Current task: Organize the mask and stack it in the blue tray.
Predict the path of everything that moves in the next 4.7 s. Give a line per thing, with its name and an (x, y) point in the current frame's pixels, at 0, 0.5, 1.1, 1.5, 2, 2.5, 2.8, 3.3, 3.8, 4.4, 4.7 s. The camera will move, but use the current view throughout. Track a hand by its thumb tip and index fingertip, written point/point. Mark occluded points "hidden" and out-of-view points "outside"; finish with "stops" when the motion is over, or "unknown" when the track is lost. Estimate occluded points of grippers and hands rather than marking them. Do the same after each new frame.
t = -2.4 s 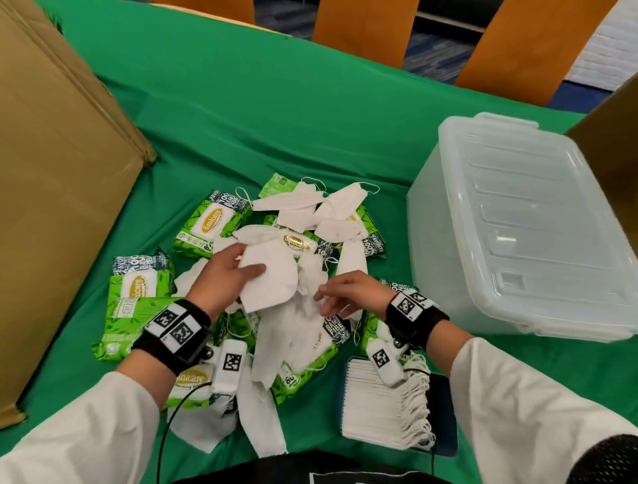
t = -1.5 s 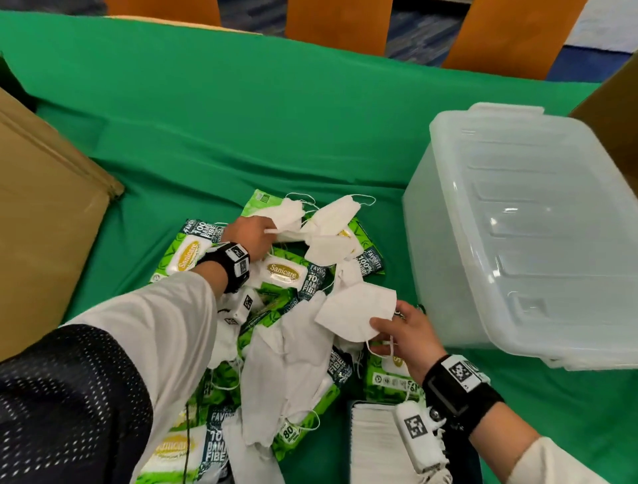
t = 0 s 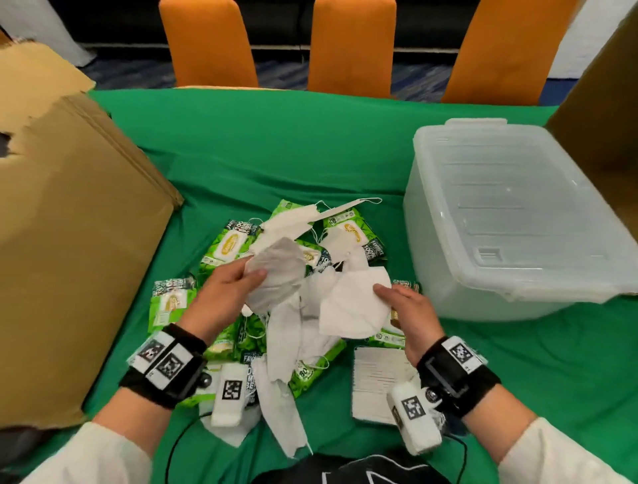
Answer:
white folded cone mask: (354, 302) (399, 368) (401, 351) (380, 325) (343, 351) (334, 352) (324, 362) (331, 359) (332, 359) (356, 371) (366, 402)
white folded cone mask: (276, 272) (376, 363) (358, 346) (334, 348) (337, 358) hidden hidden hidden hidden hidden hidden
left hand: (265, 269)/(277, 263) (397, 413)/(401, 370) (323, 344)/(320, 333) (309, 332)/(317, 323) (327, 329)/(330, 313) (321, 333)/(320, 309) (321, 351)/(320, 326) (311, 321)/(324, 318) (318, 328)/(324, 322) (337, 354)/(344, 334) (342, 376)/(343, 368)
right hand: (376, 288)/(375, 289) (408, 347)/(374, 340) (422, 357)/(413, 339) (394, 347)/(401, 341) (363, 362)/(356, 360) (344, 361)/(343, 336) (365, 341)/(368, 356) (356, 349)/(367, 355) (359, 355)/(368, 356) (379, 362)/(384, 364) (407, 355)/(432, 372)

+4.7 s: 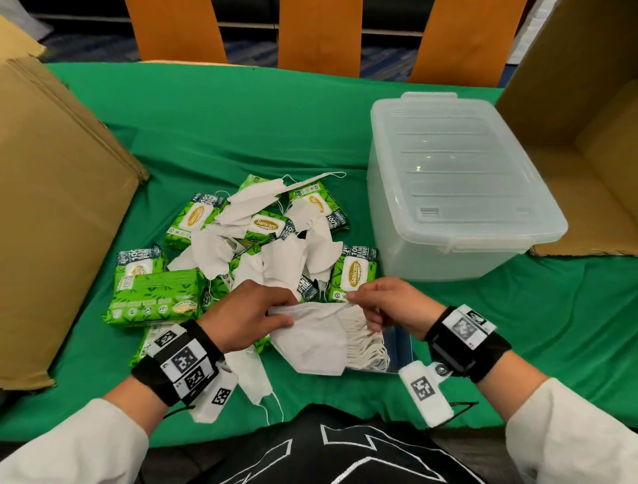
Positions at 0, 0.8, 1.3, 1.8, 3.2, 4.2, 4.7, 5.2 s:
white folded cone mask: (311, 337) (300, 299) (341, 319) (350, 358) hidden hidden hidden hidden
stack of white masks: (361, 341) (361, 341) (342, 353) (347, 323) (351, 334) (344, 334) (347, 335) (352, 333)
left hand: (291, 318)/(293, 311) (269, 304)/(277, 298) (306, 325)/(311, 317) (319, 342)/(326, 338) (321, 353)/(316, 351) (319, 349)/(308, 333) (345, 347)/(328, 287) (355, 366)/(348, 302)
right hand: (348, 296)/(367, 307) (350, 302)/(355, 286) (345, 339)/(349, 308) (352, 335)/(347, 302) (388, 312)/(388, 310) (361, 302)/(349, 314) (369, 303)/(348, 310) (370, 301)/(347, 309)

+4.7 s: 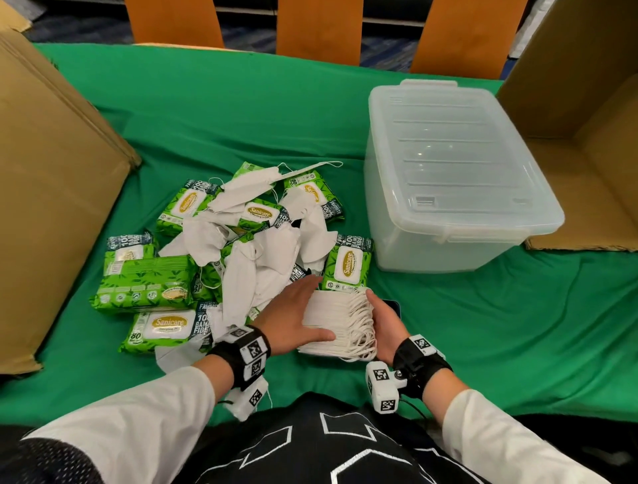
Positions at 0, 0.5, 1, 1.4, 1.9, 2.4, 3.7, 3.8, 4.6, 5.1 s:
left hand: (336, 335)/(321, 275) (346, 355)/(341, 291) (339, 356)/(338, 297) (338, 356)/(333, 289) (337, 349)/(335, 291) (330, 349)/(335, 294) (332, 350)/(335, 294) (333, 350)/(335, 294) (328, 339)/(318, 281) (314, 295)/(319, 301)
right hand: (362, 292)/(341, 300) (363, 291)/(339, 299) (363, 295)/(341, 302) (358, 300)/(368, 307) (350, 359)/(361, 350) (368, 336)/(377, 329) (358, 349)/(373, 316) (357, 345)/(367, 314) (394, 313)/(403, 303) (370, 297)/(355, 310)

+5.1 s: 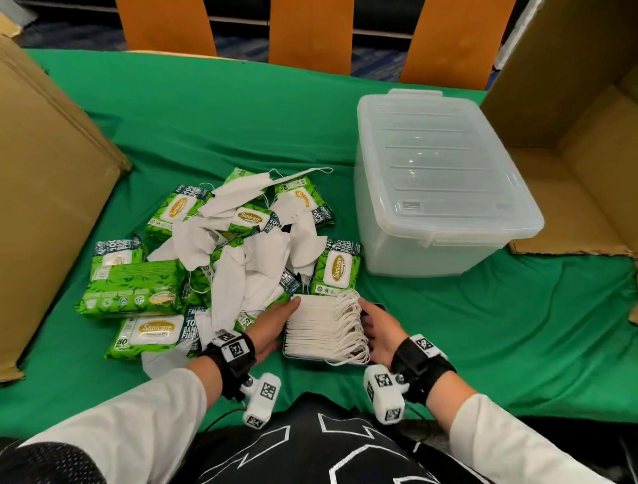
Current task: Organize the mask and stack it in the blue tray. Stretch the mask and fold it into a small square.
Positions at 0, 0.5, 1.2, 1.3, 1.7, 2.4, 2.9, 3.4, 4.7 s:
stack of white masks: (326, 328) (326, 333) (330, 336) (329, 336) (329, 335) (330, 333) (331, 334) (331, 334) (395, 300)
blue tray: (337, 334) (337, 334) (337, 334) (337, 334) (337, 334) (337, 334) (342, 337) (345, 339) (409, 310)
left hand: (302, 298)/(308, 305) (305, 294)/(318, 308) (306, 300)/(317, 314) (306, 301)/(317, 314) (306, 302)/(318, 315) (323, 352)/(301, 302) (312, 367)/(305, 306) (320, 321)/(310, 316) (273, 345)/(273, 356)
right hand: (358, 300)/(343, 313) (351, 300)/(333, 317) (350, 308)/(334, 319) (353, 305)/(333, 317) (352, 305)/(331, 316) (354, 297)/(332, 307) (366, 305)/(360, 312) (384, 316)/(391, 319) (473, 322)/(457, 327)

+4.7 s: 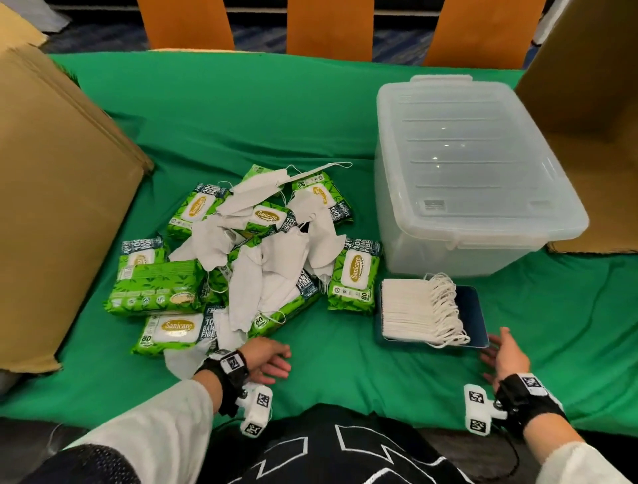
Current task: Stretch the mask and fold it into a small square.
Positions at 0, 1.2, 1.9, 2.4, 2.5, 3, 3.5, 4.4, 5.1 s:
long white mask: (244, 287) (219, 275) (197, 295) (199, 265) (202, 264) (210, 273) (220, 287) (240, 298) (240, 303)
long white mask: (284, 254) (260, 254) (269, 231) (266, 284) (261, 288) (273, 289) (263, 300) (237, 299) (235, 304)
left hand: (289, 346)/(289, 357) (218, 286)/(210, 280) (191, 304)/(193, 293) (206, 278)/(208, 261) (205, 274)/(211, 263) (210, 276)/(214, 266) (216, 280)/(223, 274) (237, 292)/(222, 293) (241, 295)/(219, 294)
right hand: (501, 328)/(483, 332) (278, 261)/(277, 256) (288, 214)/(294, 214) (278, 271)/(281, 262) (268, 276)/(272, 266) (284, 272)/(283, 264) (272, 274)/(270, 273) (264, 275)/(259, 275) (257, 288)/(251, 279)

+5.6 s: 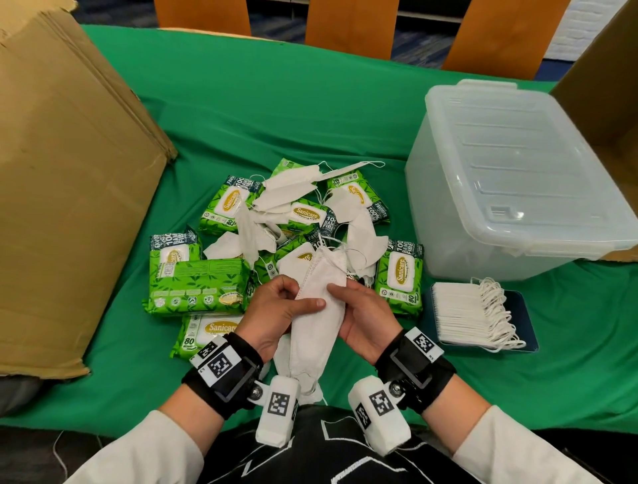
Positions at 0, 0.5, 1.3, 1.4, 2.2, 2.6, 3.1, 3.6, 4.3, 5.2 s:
long white mask: (318, 314) (301, 347) (369, 372) (372, 370) (391, 369) (393, 370) (385, 370) stops
long white mask: (320, 315) (301, 347) (369, 372) (372, 370) (391, 369) (393, 370) (385, 370) stops
long white mask: (287, 361) (287, 361) (287, 361) (287, 361) (287, 361) (287, 361) (287, 361) (287, 361) (368, 327) (460, 310)
long white mask: (296, 262) (296, 262) (296, 262) (296, 262) (296, 262) (296, 262) (296, 262) (296, 262) (341, 308) (423, 309)
left hand: (324, 307)/(303, 295) (305, 353)/(303, 344) (323, 372)/(316, 366) (323, 365)/(317, 362) (322, 362)/(318, 355) (326, 360)/(321, 353) (356, 372)/(364, 367) (274, 342)/(272, 349) (325, 305)/(323, 315) (359, 265)/(365, 266)
right hand: (327, 290)/(316, 284) (368, 270)/(370, 274) (428, 346)/(442, 350) (432, 349)/(442, 353) (458, 372)/(459, 364) (457, 368)/(460, 365) (408, 377)/(401, 367) (385, 347)/(382, 345) (352, 313)/(345, 306) (434, 302)/(431, 299)

